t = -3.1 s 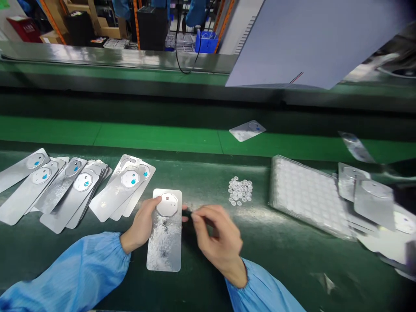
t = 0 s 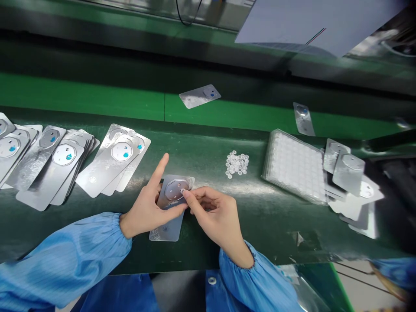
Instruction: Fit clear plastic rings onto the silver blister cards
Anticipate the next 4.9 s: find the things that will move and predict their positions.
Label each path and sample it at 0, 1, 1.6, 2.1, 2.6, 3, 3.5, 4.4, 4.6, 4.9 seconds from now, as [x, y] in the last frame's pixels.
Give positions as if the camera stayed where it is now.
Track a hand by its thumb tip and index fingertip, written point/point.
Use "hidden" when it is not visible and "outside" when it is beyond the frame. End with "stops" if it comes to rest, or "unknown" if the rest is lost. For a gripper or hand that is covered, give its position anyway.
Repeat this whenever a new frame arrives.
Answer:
silver card with round panel: [171, 209] [119, 119] [57, 78] [57, 78] [57, 78] [57, 78] [57, 78] [57, 78] [57, 78] hidden
silver card with round panel: [200, 95] [200, 95] [193, 153] [189, 197] [172, 209] [170, 209] [168, 210] [173, 206] [173, 203] [175, 201]
small clear plastic ring: hidden hidden hidden hidden hidden hidden hidden [213, 205] [204, 247] [202, 262]
left hand: [188, 206]/[165, 155] [146, 104]/[144, 107] unknown
right hand: [184, 193]/[184, 201] [199, 178]/[180, 185] unknown

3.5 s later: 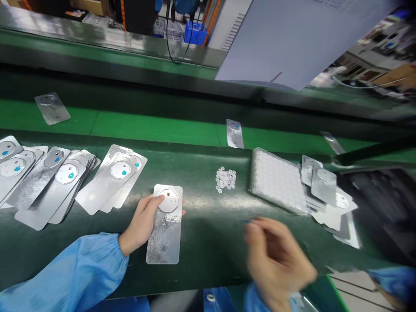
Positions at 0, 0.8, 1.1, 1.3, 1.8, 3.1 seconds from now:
silver card with round panel: [165, 224] [170, 221] [170, 218] [172, 216] [173, 221] [171, 224]
small clear plastic ring: hidden [208, 220] [200, 264] [199, 280] [195, 272] [195, 272]
left hand: [169, 193]/[177, 200] [173, 194]/[176, 193] [170, 193]/[174, 189] [171, 192]/[175, 189] [173, 202]/[168, 177] [182, 216]/[171, 181]
right hand: [252, 228]/[255, 229] [209, 242]/[207, 221] [207, 292]/[203, 269] [207, 289]/[199, 286] [223, 214]/[217, 214] [183, 206]/[181, 213]

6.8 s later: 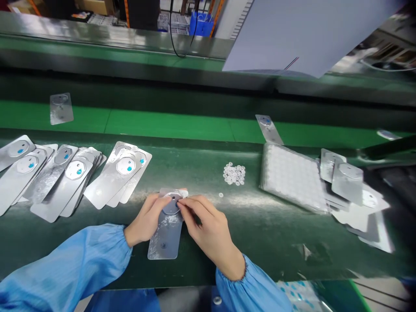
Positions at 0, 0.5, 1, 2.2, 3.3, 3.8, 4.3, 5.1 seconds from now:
silver card with round panel: [167, 225] [166, 224] [181, 224] hidden hidden hidden hidden hidden
silver card with round panel: [268, 130] [268, 130] [268, 130] [237, 101] [175, 221] [174, 222] [176, 221] [179, 212]
small clear plastic ring: [221, 195] [221, 195] [221, 195] [221, 195] [221, 195] [221, 195] [221, 195] [211, 282]
left hand: [171, 195]/[181, 198] [169, 189]/[182, 191] [193, 198]/[187, 194] [200, 192]/[194, 180] [180, 195]/[192, 187] [175, 189]/[188, 183] [179, 188]/[186, 181] [190, 199]/[165, 166]
right hand: [183, 205]/[178, 204] [235, 219]/[233, 221] [310, 271]/[293, 261] [236, 95]/[242, 91] [192, 204]/[187, 201] [205, 202]/[201, 206] [358, 279]/[350, 268] [226, 294]/[210, 285]

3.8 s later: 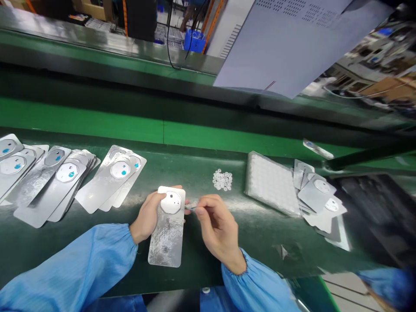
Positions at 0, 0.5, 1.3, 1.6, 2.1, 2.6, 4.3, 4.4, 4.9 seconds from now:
silver card with round panel: [167, 226] [177, 225] [185, 219] [195, 227] [189, 230] [190, 229] [125, 120] stops
silver card with round panel: [105, 183] [105, 183] [105, 183] [105, 183] [105, 183] [105, 183] [106, 181] [106, 180] [116, 177]
small clear plastic ring: [211, 199] [211, 199] [201, 285] [202, 230] [194, 224] [190, 212] hidden hidden hidden
left hand: [169, 193]/[181, 188] [173, 192]/[179, 186] [183, 203]/[159, 171] [192, 221]/[196, 214] [195, 225]/[199, 220] [194, 227]/[179, 182] [132, 173]/[131, 157] [132, 166]/[128, 155] [135, 150]/[127, 143]
right hand: [197, 205]/[194, 209] [325, 275]/[319, 265] [215, 295]/[201, 287] [208, 228]/[205, 244] [197, 224]/[195, 230] [193, 211]/[191, 219] unknown

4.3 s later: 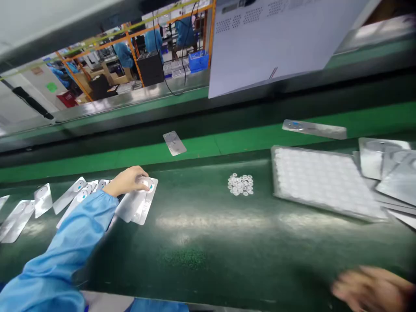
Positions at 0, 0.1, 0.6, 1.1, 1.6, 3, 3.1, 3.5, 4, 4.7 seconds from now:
silver card with round panel: [133, 200] [131, 200] [135, 197] [178, 231] [176, 239] [176, 245] [176, 245] [178, 246] [177, 246] [176, 241]
left hand: [149, 191]/[149, 179] [148, 186]/[146, 178] [147, 174]/[142, 169] [189, 214]/[190, 207] [195, 224]/[195, 228] [188, 217]/[195, 227] [188, 217]/[196, 226] [191, 222]/[195, 236] [187, 218]/[196, 226] [194, 226]/[195, 232]

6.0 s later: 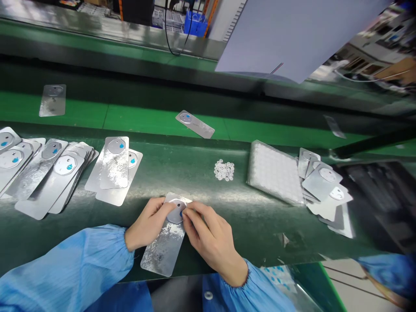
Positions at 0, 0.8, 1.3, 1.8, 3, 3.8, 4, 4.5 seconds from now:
silver card with round panel: [166, 235] [169, 230] [170, 230] [169, 220] [173, 218] [171, 222] stops
small clear plastic ring: hidden hidden [231, 177] [230, 179] [186, 198] [186, 206] [185, 207] [181, 204]
left hand: [178, 202]/[176, 216] [179, 196]/[183, 205] [179, 195]/[182, 200] [173, 196]/[176, 181] [187, 212]/[186, 188] [185, 209]/[190, 203] [185, 209]/[189, 203] [184, 211]/[165, 171]
right hand: [187, 214]/[181, 212] [333, 275]/[331, 275] [235, 180]/[229, 179] [233, 177]/[226, 187] [188, 200]/[184, 208] [187, 204]/[185, 213] [187, 206]/[185, 215] [183, 204]/[182, 213]

